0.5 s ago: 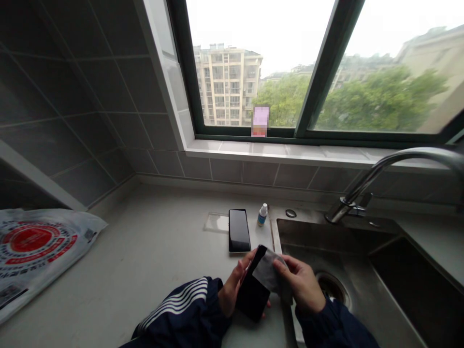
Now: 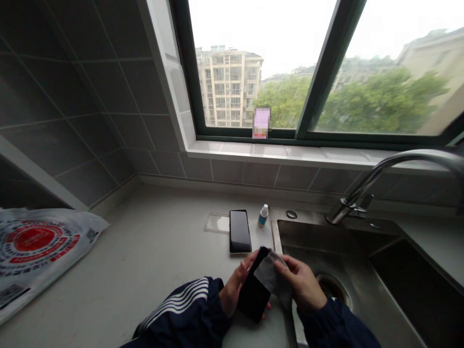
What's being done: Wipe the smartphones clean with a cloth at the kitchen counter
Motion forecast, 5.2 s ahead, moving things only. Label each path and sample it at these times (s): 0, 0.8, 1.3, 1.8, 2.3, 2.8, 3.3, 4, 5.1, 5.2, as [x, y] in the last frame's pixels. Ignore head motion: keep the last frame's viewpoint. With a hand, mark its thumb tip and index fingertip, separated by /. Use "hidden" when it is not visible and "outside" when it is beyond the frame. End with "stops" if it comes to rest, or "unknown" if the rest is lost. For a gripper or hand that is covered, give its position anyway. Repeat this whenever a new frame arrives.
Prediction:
lilac smartphone: [256, 287] [256, 288] [256, 288] [257, 287] [257, 286] [256, 288] [256, 287] [263, 293] [257, 276] [255, 276]
grey cleaning cloth: [271, 275] [271, 275] [271, 276] [271, 276] [270, 274] [270, 276] [271, 274] [278, 278] [277, 264] [280, 263]
left hand: [243, 260]/[260, 251] [245, 263]/[261, 252] [244, 263]/[259, 251] [246, 265]/[261, 252] [245, 264]/[259, 251] [247, 266]/[261, 252] [243, 260]/[260, 251] [250, 266]/[277, 297] [257, 286]/[268, 279] [255, 285]/[263, 274]
right hand: [276, 262]/[270, 259] [276, 262]/[271, 261] [276, 263]/[276, 267] [276, 263]/[272, 263] [276, 262]/[273, 264] [276, 263]/[273, 265] [276, 262]/[275, 264] [280, 261]/[274, 260] [283, 255]/[279, 248] [284, 254]/[279, 247]

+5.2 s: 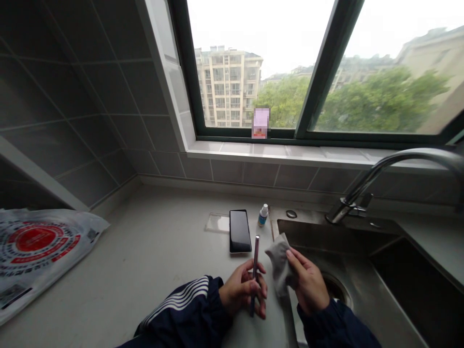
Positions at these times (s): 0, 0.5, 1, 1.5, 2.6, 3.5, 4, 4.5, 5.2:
lilac smartphone: [254, 275] [262, 270] [263, 276] [262, 276] [258, 270] [257, 279] [258, 290] [258, 289] [259, 295]
grey cleaning cloth: [279, 262] [278, 291] [281, 286] [280, 290] [259, 270] [253, 270] [256, 258] [260, 264] [259, 257]
left hand: [255, 284]/[263, 273] [269, 285]/[260, 266] [244, 260]/[277, 270] [244, 257]/[270, 260] [240, 253]/[264, 271] [241, 258]/[269, 258] [242, 259]/[267, 253] [247, 265]/[260, 253] [252, 267]/[269, 257]
right hand: [283, 253]/[279, 246] [271, 269]/[262, 258] [271, 267]/[269, 257] [273, 264]/[269, 255] [250, 314]/[240, 285] [249, 310]/[248, 265] [252, 296]/[256, 257] [251, 291]/[255, 253] [254, 280]/[260, 247]

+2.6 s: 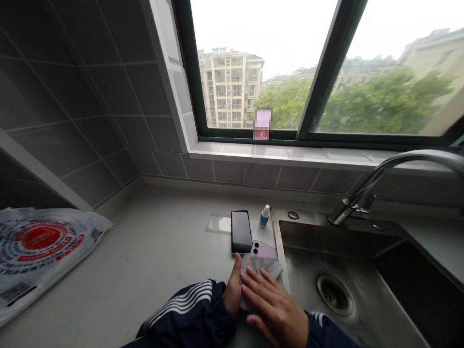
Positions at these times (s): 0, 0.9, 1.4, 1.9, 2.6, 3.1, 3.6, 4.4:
lilac smartphone: [260, 271] [259, 280] [260, 291] [260, 290] [261, 296] [260, 294] [258, 286] [253, 261]
grey cleaning cloth: [261, 271] [256, 271] [259, 258] [262, 264] [261, 257] [259, 258] [257, 257] [248, 277]
left hand: [242, 254]/[267, 272] [244, 259]/[271, 259] [245, 260]/[270, 254] [249, 266]/[262, 254] [255, 268]/[271, 258] [250, 265]/[264, 254] [246, 261]/[265, 252] [231, 251]/[267, 267]
right hand: [252, 314]/[242, 286] [251, 311]/[250, 266] [254, 297]/[258, 258] [253, 292]/[257, 254] [256, 280]/[262, 248] [256, 284]/[261, 251] [253, 292]/[258, 255] [242, 328]/[240, 279]

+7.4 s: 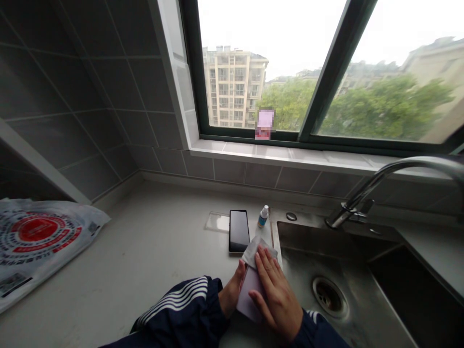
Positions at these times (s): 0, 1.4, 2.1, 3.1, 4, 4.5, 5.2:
lilac smartphone: [254, 285] [255, 291] [254, 290] [254, 266] [213, 225] [218, 219] [218, 221]
grey cleaning cloth: [255, 252] [260, 245] [257, 249] [254, 276] [259, 272] [256, 276] [254, 281]
left hand: [242, 259]/[264, 251] [239, 260]/[261, 256] [242, 259]/[263, 257] [235, 256]/[261, 263] [218, 231]/[213, 214] [227, 221]/[214, 208] [228, 222]/[217, 207]
right hand: [253, 289]/[257, 256] [261, 282]/[264, 249] [262, 280]/[262, 250] [247, 314]/[237, 287] [274, 273]/[267, 272] [268, 277]/[261, 278] [265, 280]/[258, 280]

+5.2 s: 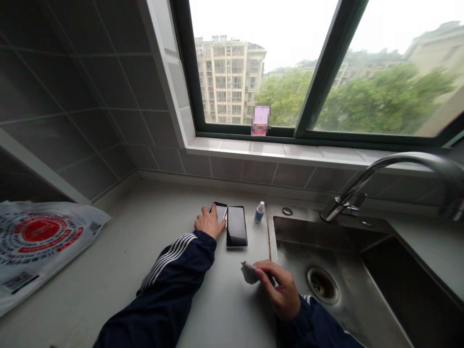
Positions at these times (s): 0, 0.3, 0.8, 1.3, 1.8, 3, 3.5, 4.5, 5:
white smartphone: [236, 227] [236, 227] [236, 227] [237, 222] [242, 232] [252, 262] [253, 272] [252, 277] [251, 265]
grey cleaning cloth: [249, 273] [249, 273] [256, 271] [256, 274] [260, 265] [257, 251] [260, 244] [255, 255] [247, 262]
left hand: [225, 218]/[214, 204] [225, 218]/[212, 204] [247, 233]/[235, 211] [244, 233]/[236, 205] [239, 245]/[240, 219] [244, 242]/[257, 239] [248, 245]/[263, 241] [247, 246]/[265, 243] [238, 238]/[263, 244]
right hand: [259, 272]/[253, 272] [259, 272]/[253, 273] [261, 267]/[256, 270] [260, 267]/[255, 267] [263, 261]/[262, 248] [262, 273]/[254, 258] [262, 263]/[266, 239] [252, 280]/[253, 248] [248, 290]/[245, 258]

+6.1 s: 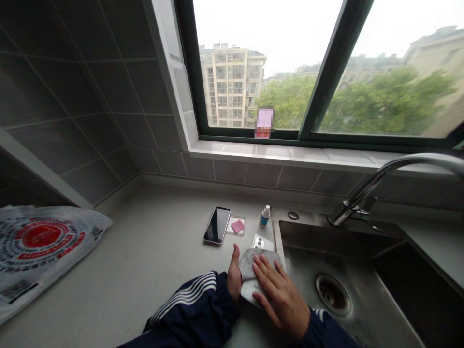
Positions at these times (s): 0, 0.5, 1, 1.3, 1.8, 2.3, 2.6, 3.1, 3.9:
white smartphone: [257, 271] [257, 268] [255, 262] [257, 263] [260, 288] [259, 285] [255, 270] [260, 281] [269, 302]
grey cleaning cloth: [254, 265] [254, 269] [245, 283] [246, 280] [261, 252] [265, 246] [257, 260] [251, 276] [271, 257]
left hand: [239, 243]/[269, 249] [237, 240]/[263, 242] [232, 240]/[261, 246] [235, 241]/[266, 249] [247, 254]/[270, 252] [249, 251]/[267, 242] [242, 243]/[261, 239] unknown
right hand: [259, 290]/[252, 266] [259, 297]/[250, 274] [250, 320]/[241, 291] [249, 315]/[240, 284] [262, 284]/[260, 256] [269, 273]/[270, 247] [261, 289]/[255, 263] [265, 299]/[252, 278] [286, 259]/[276, 248]

